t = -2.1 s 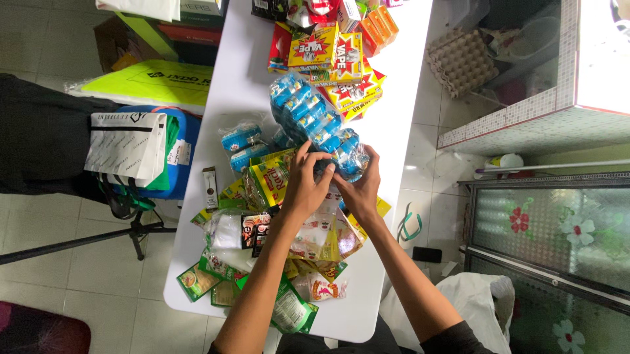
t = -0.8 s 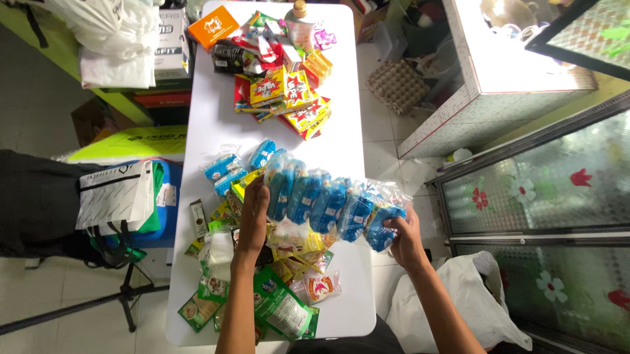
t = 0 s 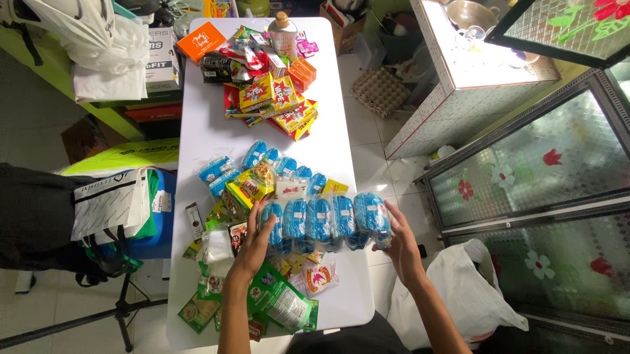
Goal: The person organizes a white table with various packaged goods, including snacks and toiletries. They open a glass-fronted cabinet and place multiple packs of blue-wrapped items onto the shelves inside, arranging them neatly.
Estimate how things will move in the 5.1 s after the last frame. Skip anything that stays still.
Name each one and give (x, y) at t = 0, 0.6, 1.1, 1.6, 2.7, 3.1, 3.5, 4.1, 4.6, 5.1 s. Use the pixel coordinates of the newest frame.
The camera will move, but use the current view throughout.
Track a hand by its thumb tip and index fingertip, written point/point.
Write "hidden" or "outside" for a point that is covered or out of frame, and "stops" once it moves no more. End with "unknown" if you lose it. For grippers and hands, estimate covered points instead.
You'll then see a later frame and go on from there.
plastic-wrapped multipack of blue packets: (325, 222) (331, 241) (345, 246) (392, 258) outside outside outside outside outside outside
left hand: (271, 216)/(257, 202) (290, 258)/(271, 221) (293, 245)/(287, 223) (333, 244)/(326, 226) (540, 338)/(506, 288) outside/(562, 321) outside outside outside outside
right hand: (394, 223)/(386, 203) (394, 244)/(388, 223) (416, 255)/(407, 237) (471, 271)/(457, 257) outside outside outside outside outside outside

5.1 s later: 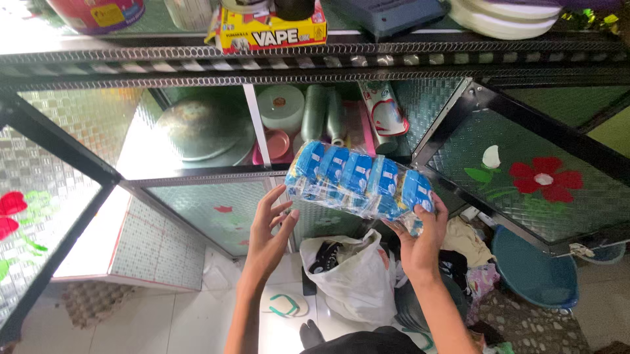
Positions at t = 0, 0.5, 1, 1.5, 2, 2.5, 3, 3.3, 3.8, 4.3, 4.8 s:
plastic-wrapped multipack of blue packets: (358, 184) (353, 158) (335, 136) (318, 128) (316, 127) (314, 129) (312, 126) (312, 120) (307, 92) (311, 74) (308, 67)
left hand: (297, 214)/(284, 188) (301, 191)/(291, 166) (342, 192)/(330, 164) (344, 174)/(311, 146) (343, 175)/(313, 147) (341, 170)/(313, 152) (327, 155)/(311, 149) (321, 144)/(311, 141) (322, 127)/(308, 114) (327, 113)/(311, 94) (327, 106)/(306, 88)
right hand: (421, 209)/(429, 193) (419, 176)/(426, 162) (369, 164)/(394, 131) (359, 155)/(380, 145) (356, 179)/(360, 156) (353, 172)/(359, 146) (345, 174)/(353, 145) (339, 174)/(351, 142) (329, 137)/(329, 117) (327, 119)/(330, 96) (330, 105)/(327, 90)

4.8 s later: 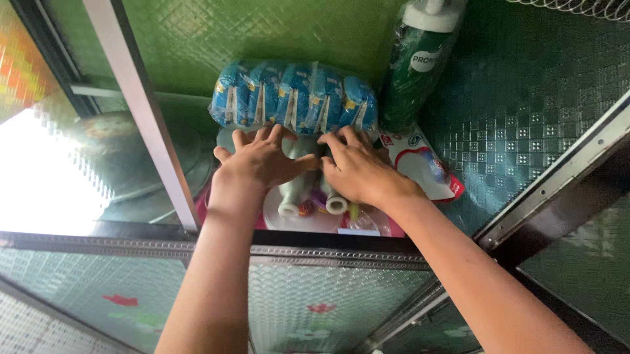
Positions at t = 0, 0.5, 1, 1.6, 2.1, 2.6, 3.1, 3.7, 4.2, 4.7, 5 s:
left hand: (318, 163)/(289, 132) (312, 156)/(293, 128) (276, 137)/(271, 96) (273, 136)/(247, 74) (270, 137)/(249, 86) (268, 130)/(255, 83) (271, 126)/(250, 87) (263, 126)/(246, 94) (263, 132)/(236, 86) (303, 164)/(280, 129) (297, 180)/(287, 165)
right hand: (323, 162)/(322, 139) (324, 152)/(349, 126) (315, 128)/(324, 80) (317, 126)/(333, 70) (301, 141)/(323, 81) (297, 139)/(325, 100) (298, 133)/(333, 99) (298, 135)/(341, 102) (301, 136)/(350, 99) (301, 140)/(348, 104) (303, 153)/(340, 139)

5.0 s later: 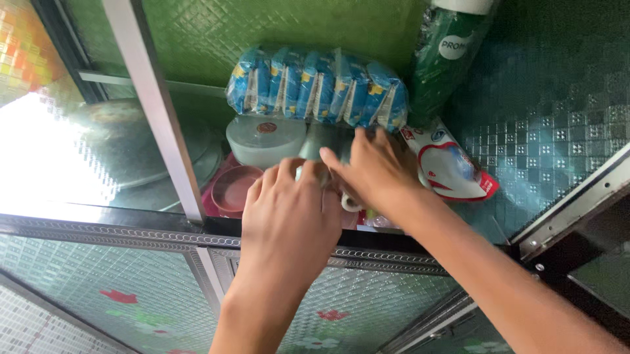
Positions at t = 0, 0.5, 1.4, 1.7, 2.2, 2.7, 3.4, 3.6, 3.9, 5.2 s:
left hand: (330, 189)/(316, 172) (349, 254)/(344, 224) outside/(389, 346) outside outside unknown
right hand: (328, 159)/(365, 144) (360, 244)/(355, 212) outside outside outside outside unknown

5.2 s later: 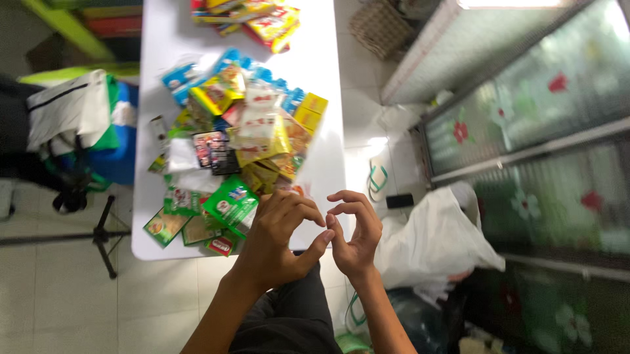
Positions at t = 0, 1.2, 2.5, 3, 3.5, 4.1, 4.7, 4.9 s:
plastic-wrapped multipack of blue packets: (261, 79) (261, 79) (273, 87) (276, 90) (270, 61) (273, 67) (255, 126) (259, 123)
left hand: (328, 237)/(318, 224) (249, 97)/(242, 97) (236, 51)/(233, 51) (236, 59)/(223, 46) (222, 32)/(210, 15) (211, 32)/(197, 20) (197, 97)/(190, 94) (199, 99)/(193, 93)
right hand: (329, 216)/(334, 214) (277, 101)/(278, 94) (306, 77)/(309, 71) (305, 70)/(306, 72) (297, 25)/(296, 22) (308, 40)/(308, 31) (295, 105)/(297, 98) (295, 109)/(307, 98)

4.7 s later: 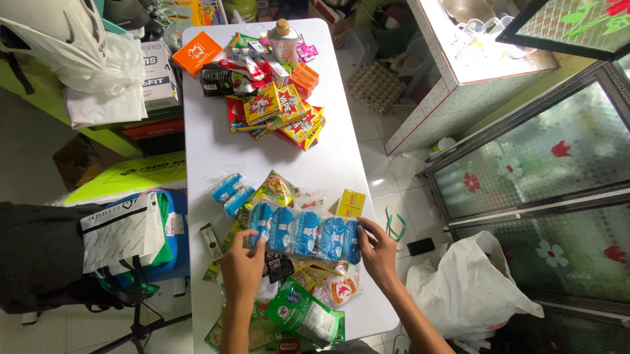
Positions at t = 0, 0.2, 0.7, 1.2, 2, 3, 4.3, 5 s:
plastic-wrapped multipack of blue packets: (304, 233) (305, 229) (314, 229) (321, 229) (314, 239) (378, 271) (566, 348) outside
left hand: (264, 239)/(255, 235) (263, 238)/(254, 229) (288, 254)/(252, 220) (274, 249)/(254, 231) (284, 263)/(252, 218) (297, 256)/(311, 242) (481, 325)/(449, 298) (510, 352)/(463, 296)
right hand: (359, 228)/(357, 218) (359, 232)/(366, 216) (348, 264)/(375, 217) (374, 248)/(385, 214) (346, 266)/(371, 215) (438, 269)/(416, 260) outside/(590, 348) outside

